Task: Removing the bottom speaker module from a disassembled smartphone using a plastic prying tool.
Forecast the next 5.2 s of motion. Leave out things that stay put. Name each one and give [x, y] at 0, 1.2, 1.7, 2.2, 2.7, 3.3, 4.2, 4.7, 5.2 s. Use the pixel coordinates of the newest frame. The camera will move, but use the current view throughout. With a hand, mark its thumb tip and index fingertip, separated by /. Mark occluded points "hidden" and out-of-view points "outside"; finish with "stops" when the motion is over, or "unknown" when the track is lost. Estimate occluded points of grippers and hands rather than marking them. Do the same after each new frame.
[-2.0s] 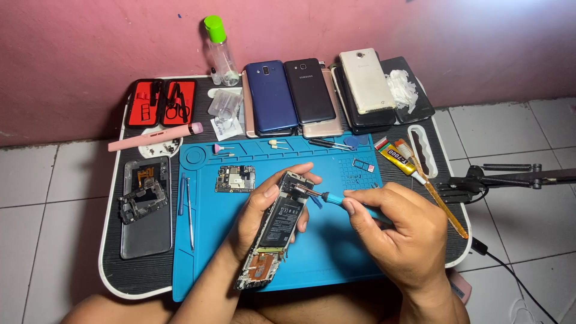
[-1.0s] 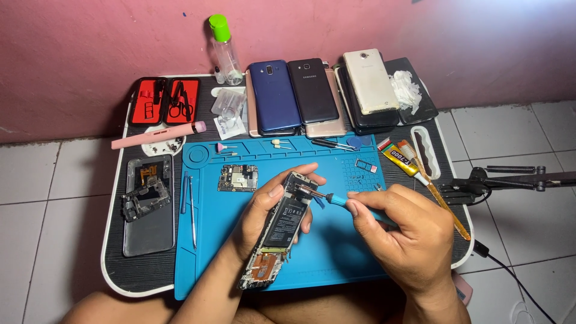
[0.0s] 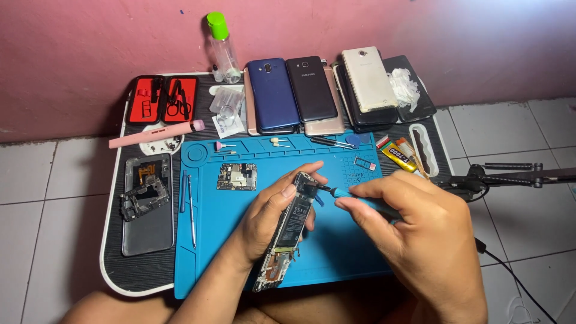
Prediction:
disassembled smartphone with exposed battery: [287, 232] [288, 229] [286, 230] [286, 230] [285, 231] [284, 230] [278, 244] stops
teal-handled screwdriver: [353, 197] [355, 195] [357, 194] [353, 196] [352, 197] [360, 191] [341, 217] stops
left hand: [293, 188]/[319, 164] [290, 189]/[318, 164] [290, 187]/[317, 163] [289, 187]/[316, 162] [289, 187]/[316, 161] [284, 184]/[314, 162] [293, 207]/[343, 203] [299, 215]/[345, 212] [301, 214]/[347, 211]
right hand: [343, 204]/[356, 199] [351, 202]/[355, 185] [355, 198]/[353, 206] [351, 201]/[348, 200] [349, 202]/[350, 202] [359, 197]/[356, 188] [359, 189]/[345, 186] [346, 181]/[341, 186] [373, 175]/[368, 172]

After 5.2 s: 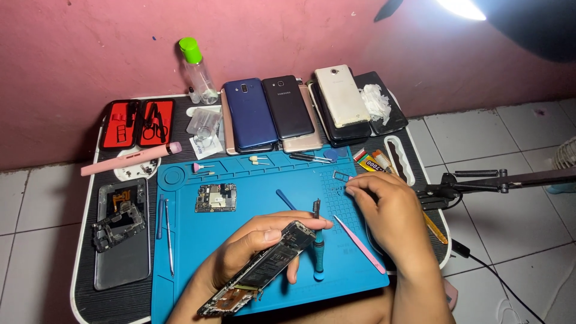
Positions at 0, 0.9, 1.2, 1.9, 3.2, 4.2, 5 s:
disassembled smartphone with exposed battery: [260, 268] [254, 258] [235, 248] [232, 240] [239, 230] [249, 236] [246, 242]
teal-handled screwdriver: [319, 241] [319, 241] [287, 203] hidden [281, 263] hidden hidden
blue plastic prying tool: [286, 201] [286, 201] [284, 205] [279, 214] [308, 206] [256, 211] [240, 226]
left hand: [277, 233]/[325, 227] [261, 206]/[314, 201] [226, 197]/[289, 179] [211, 195]/[260, 169] [223, 181]/[263, 163] [222, 209]/[250, 176] [221, 207]/[248, 191]
right hand: [352, 188]/[347, 185] [344, 191]/[334, 185] [301, 226]/[298, 186] [271, 250]/[292, 235] [307, 200]/[318, 192] [268, 219]/[280, 212] [246, 245]/[260, 238]

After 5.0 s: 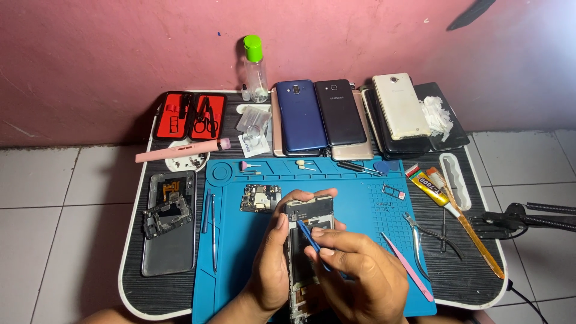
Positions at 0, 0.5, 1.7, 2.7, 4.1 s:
disassembled smartphone with exposed battery: [306, 257] [305, 258] [309, 257] [300, 251] [305, 243]
blue plastic prying tool: [316, 247] [314, 242] [350, 231] [317, 220] [385, 212]
left hand: [284, 217]/[310, 203] [280, 214]/[309, 203] [281, 215]/[308, 201] [270, 205]/[294, 193] [284, 216]/[326, 187]
right hand: [306, 260]/[325, 256] [309, 253]/[324, 256] [343, 232]/[348, 231] [329, 246]/[321, 233] [392, 206]/[388, 210]

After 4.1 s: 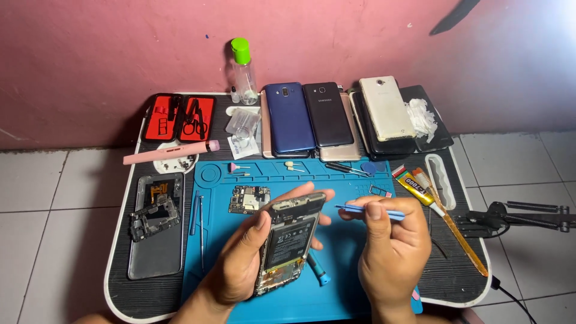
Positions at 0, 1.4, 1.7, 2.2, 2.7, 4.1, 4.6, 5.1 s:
disassembled smartphone with exposed battery: [289, 243] [303, 254] [305, 253] [306, 255] [303, 252] [298, 267] [296, 261] [295, 256]
blue plastic prying tool: [369, 212] [375, 239] [370, 241] [368, 242] [372, 237] [363, 219] [370, 229] [344, 233]
left hand: [268, 216]/[310, 187] [274, 249]/[331, 229] [279, 248]/[333, 228] [279, 252]/[334, 234] [276, 243]/[331, 226] [282, 207]/[319, 217] [273, 202]/[310, 208] [268, 202]/[305, 203]
right hand: [375, 205]/[371, 209] [384, 232]/[384, 239] [384, 246]/[380, 243] [388, 250]/[381, 248] [385, 237]/[387, 238] [369, 208]/[367, 219] [376, 222]/[378, 233] [344, 227]/[348, 239]

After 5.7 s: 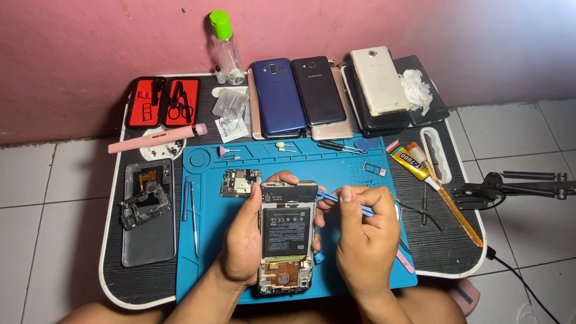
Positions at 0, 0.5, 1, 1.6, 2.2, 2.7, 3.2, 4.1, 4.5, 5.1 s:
disassembled smartphone with exposed battery: [288, 237] [284, 239] [284, 240] [279, 243] [282, 244] [283, 244] [286, 239] [290, 242] [295, 242] [279, 249]
blue plastic prying tool: [346, 203] [341, 203] [338, 207] [335, 207] [334, 212] [345, 206] [358, 191] [327, 205] [317, 198] [358, 203]
left hand: [257, 185]/[298, 185] [253, 182]/[291, 185] [255, 181]/[294, 182] [253, 181]/[290, 180] [258, 179]/[294, 185] [258, 179]/[296, 187] [245, 195]/[294, 174] [264, 200]/[286, 187] [284, 200]/[315, 174] [288, 203]/[309, 208]
right hand: [347, 192]/[347, 207] [345, 197]/[347, 207] [343, 205]/[346, 212] [340, 202]/[340, 213] [339, 210]/[344, 217] [348, 199]/[348, 207] [357, 188]/[361, 189] [332, 212]/[333, 195] [331, 203]/[325, 197] [321, 211]/[353, 222]

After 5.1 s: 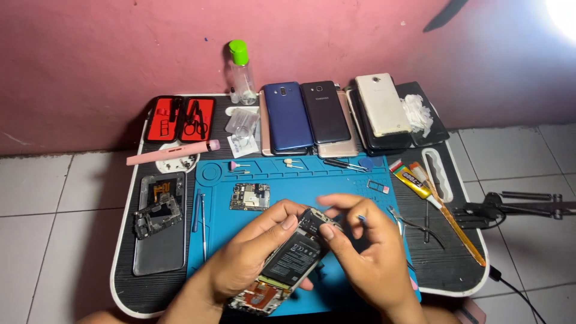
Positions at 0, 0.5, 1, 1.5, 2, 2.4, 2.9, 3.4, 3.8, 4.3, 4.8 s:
disassembled smartphone with exposed battery: [286, 263] [272, 183] [269, 200] [270, 194] [275, 196] [277, 197] [279, 201] [274, 201] [271, 199] [284, 204] [290, 208]
blue plastic prying tool: [362, 220] [367, 208] [360, 251] [354, 238] [352, 241] [353, 224] [354, 242] [346, 253] [344, 255] [364, 242] [355, 238]
left hand: [295, 219]/[314, 224] [306, 267]/[304, 188] [314, 240]/[293, 190] [308, 231]/[304, 202] [301, 219]/[303, 198] [294, 215]/[300, 198] [298, 217]/[300, 195] [294, 217]/[301, 204] [290, 215]/[289, 186] [306, 229]/[309, 199] [261, 223]/[304, 199]
right hand: [327, 226]/[357, 238] [324, 222]/[349, 229] [371, 259]/[362, 273] [354, 239]/[345, 229] [342, 242]/[344, 240] [353, 221]/[339, 221] [355, 242]/[346, 234] [341, 252]/[340, 241] [341, 255]/[337, 242] [358, 245]/[349, 236] [341, 248]/[339, 239]

